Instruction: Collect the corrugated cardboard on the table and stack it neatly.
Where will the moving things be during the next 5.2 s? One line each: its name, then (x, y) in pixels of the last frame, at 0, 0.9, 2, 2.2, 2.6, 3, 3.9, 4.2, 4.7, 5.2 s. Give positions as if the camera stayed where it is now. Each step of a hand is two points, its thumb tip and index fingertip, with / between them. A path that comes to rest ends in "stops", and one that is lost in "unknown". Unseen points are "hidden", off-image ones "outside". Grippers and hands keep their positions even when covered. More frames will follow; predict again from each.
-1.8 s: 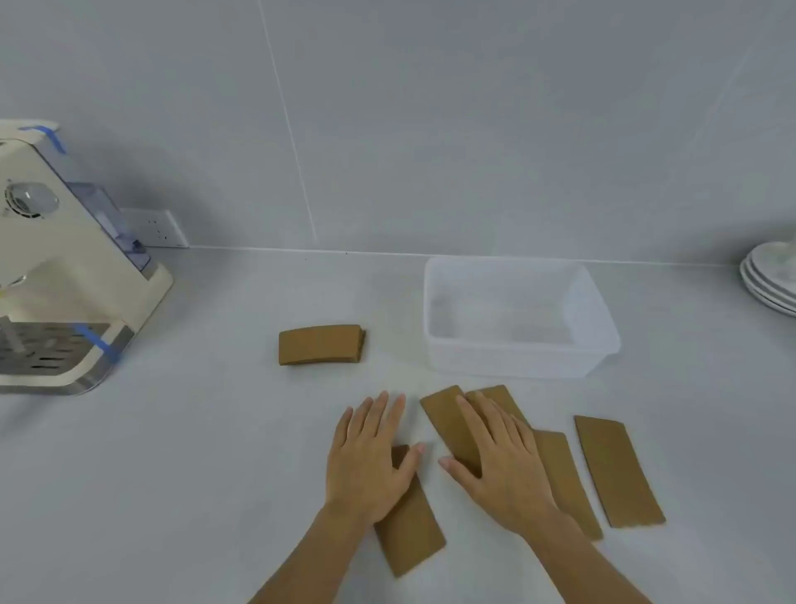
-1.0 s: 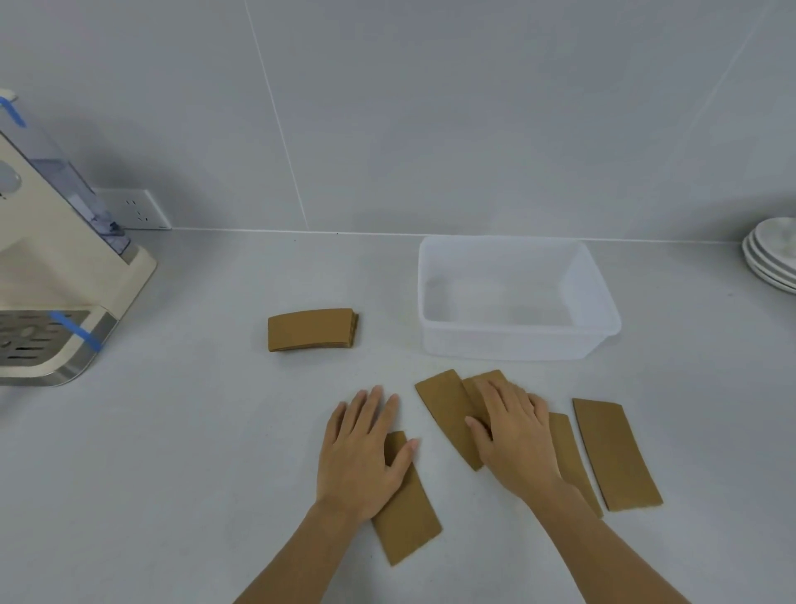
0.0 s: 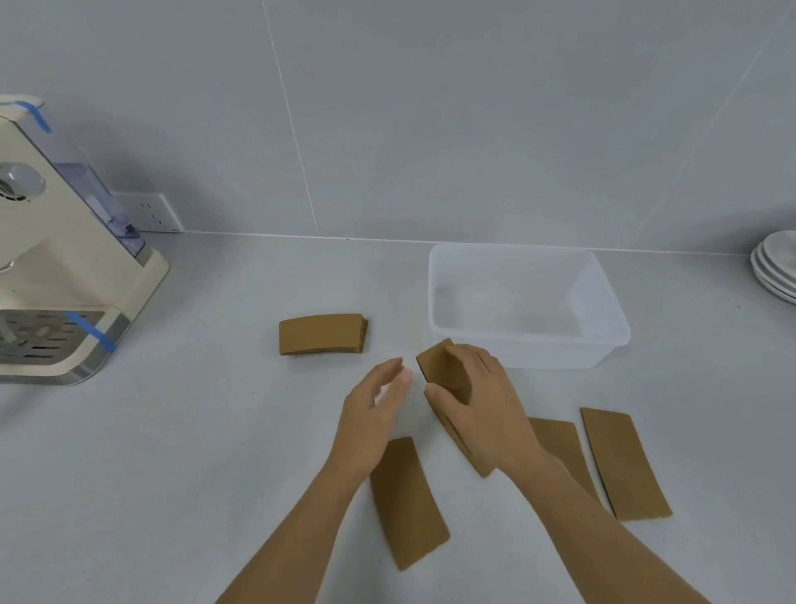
brown corrugated cardboard sleeve: (450, 380) (379, 447) (380, 454) (379, 451) (386, 453) hidden hidden hidden hidden hidden
brown corrugated cardboard sleeve: (465, 446) (465, 446) (457, 426) (454, 429) (406, 453) (412, 476) (509, 487) (504, 487) (486, 487) hidden
brown corrugated cardboard sleeve: (566, 460) (566, 460) (566, 460) (566, 460) (566, 460) (566, 460) (557, 470) (554, 462) (523, 441) (454, 458)
left hand: (408, 367)/(406, 352) (335, 377)/(403, 393) (336, 388)/(403, 397) (335, 385)/(401, 393) (355, 387)/(426, 394) (371, 383)/(445, 401) (459, 392)/(501, 408) (453, 394)/(495, 408) (446, 393)/(482, 407) (449, 403)/(481, 409)
right hand: (428, 377)/(443, 338) (371, 425)/(377, 405) (457, 432)/(475, 413) (449, 420)/(468, 404) (401, 437)/(420, 403) (401, 464)/(417, 426) (547, 451)/(578, 429) (534, 468)/(565, 444) (509, 447)/(529, 417) (443, 463)/(458, 423)

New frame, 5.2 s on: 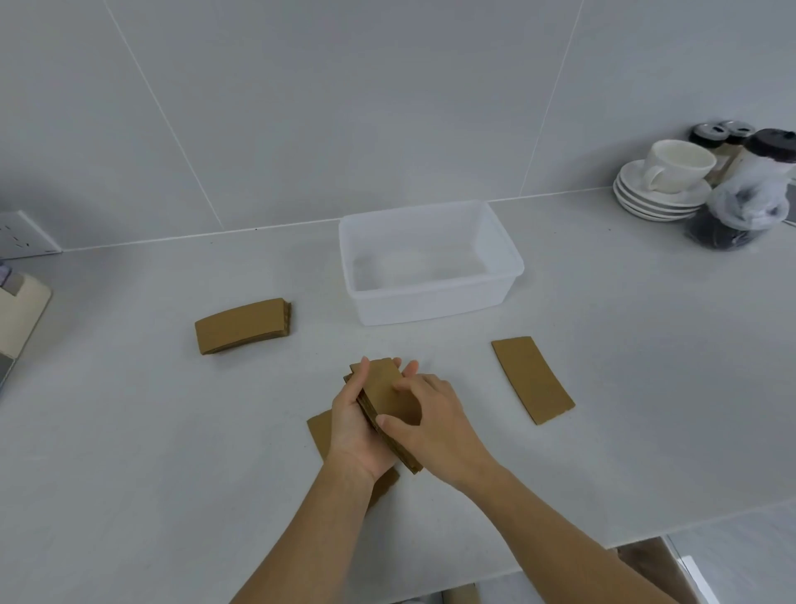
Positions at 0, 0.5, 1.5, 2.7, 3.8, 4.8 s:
brown corrugated cardboard sleeve: (389, 405) (419, 407) (446, 411) hidden hidden hidden
brown corrugated cardboard sleeve: (532, 379) (532, 379) (526, 372) (287, 417) (257, 439) hidden
brown corrugated cardboard sleeve: (333, 446) (333, 446) (333, 446) (333, 446) (329, 442) (296, 419)
left hand: (374, 355)/(409, 358) (405, 347)/(429, 358) (428, 352)/(448, 361) (270, 378)/(297, 370) (221, 397)/(246, 391) (284, 371)/(326, 360)
right hand: (379, 411)/(389, 374) (416, 386)/(413, 371) (517, 385)/(538, 367) (289, 435)/(295, 408) (347, 454)/(356, 423) (312, 423)/(308, 387)

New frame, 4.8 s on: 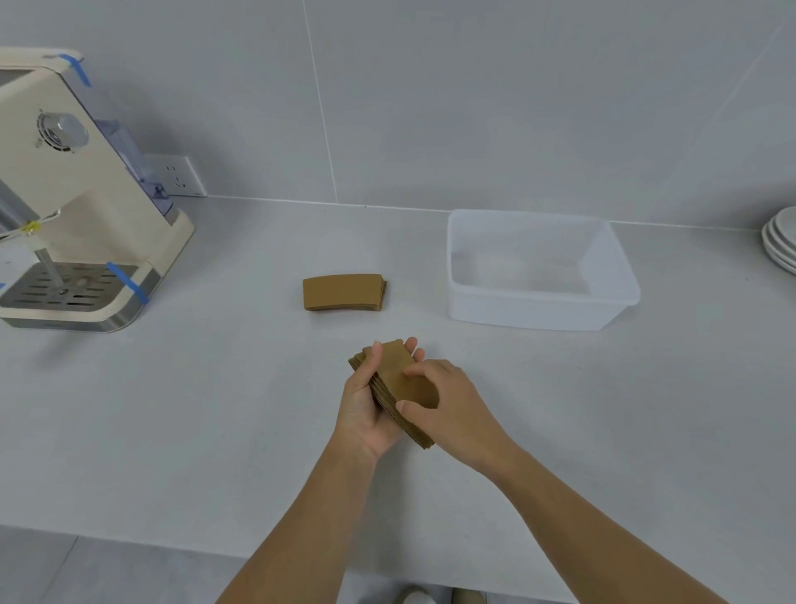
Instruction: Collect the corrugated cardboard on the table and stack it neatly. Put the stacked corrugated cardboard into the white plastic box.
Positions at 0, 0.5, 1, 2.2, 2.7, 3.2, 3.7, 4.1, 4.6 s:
brown corrugated cardboard sleeve: (400, 387) (448, 399) (499, 421) (495, 335) (451, 335) (351, 270) (333, 263) (336, 275) hidden
left hand: (382, 341)/(416, 342) (444, 353)/(449, 348) (518, 394)/(520, 363) (448, 355)/(448, 340) (399, 346)/(399, 332) (314, 281)/(315, 272) (308, 268)/(305, 266) (312, 280)/(307, 281) (332, 291)/(320, 292)
right hand: (398, 396)/(398, 362) (448, 372)/(439, 366) (481, 371)/(459, 357) (517, 320)/(517, 307) (474, 321)/(474, 315) (387, 268)/(392, 261) (368, 268)/(379, 270) (368, 278)/(379, 282) (350, 291)/(358, 292)

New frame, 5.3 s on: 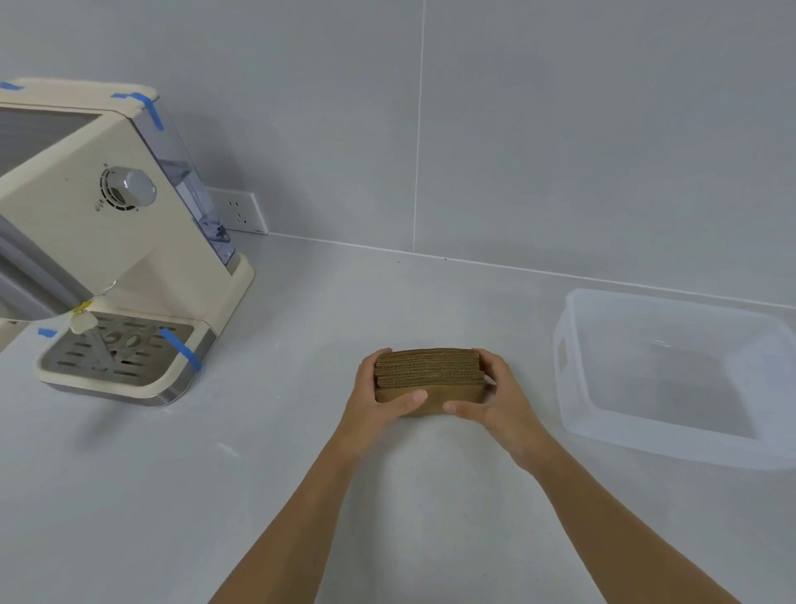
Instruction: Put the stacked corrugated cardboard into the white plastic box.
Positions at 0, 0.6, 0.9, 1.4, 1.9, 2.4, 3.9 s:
stack of brown cardboard sleeves: (429, 380) (440, 377) (439, 379) (443, 378) (444, 379) (435, 380) (473, 304)
left hand: (428, 393)/(398, 348) (406, 342)/(414, 358) (408, 342)/(400, 325) (410, 345)/(419, 341) (416, 354)/(423, 357) (414, 400)/(410, 363) (423, 323)/(421, 277)
right hand: (442, 406)/(462, 352) (467, 340)/(464, 353) (468, 349)/(478, 326) (470, 348)/(461, 350) (473, 349)/(464, 363) (472, 348)/(464, 362) (516, 323)/(529, 282)

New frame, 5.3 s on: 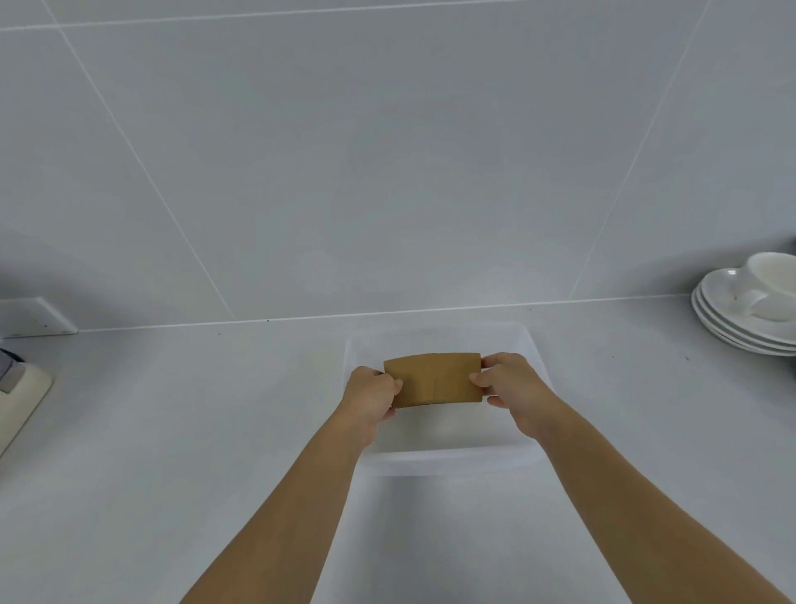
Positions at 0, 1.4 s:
left hand: (395, 382)/(395, 379) (395, 366)/(395, 377)
right hand: (472, 376)/(467, 366) (458, 360)/(462, 371)

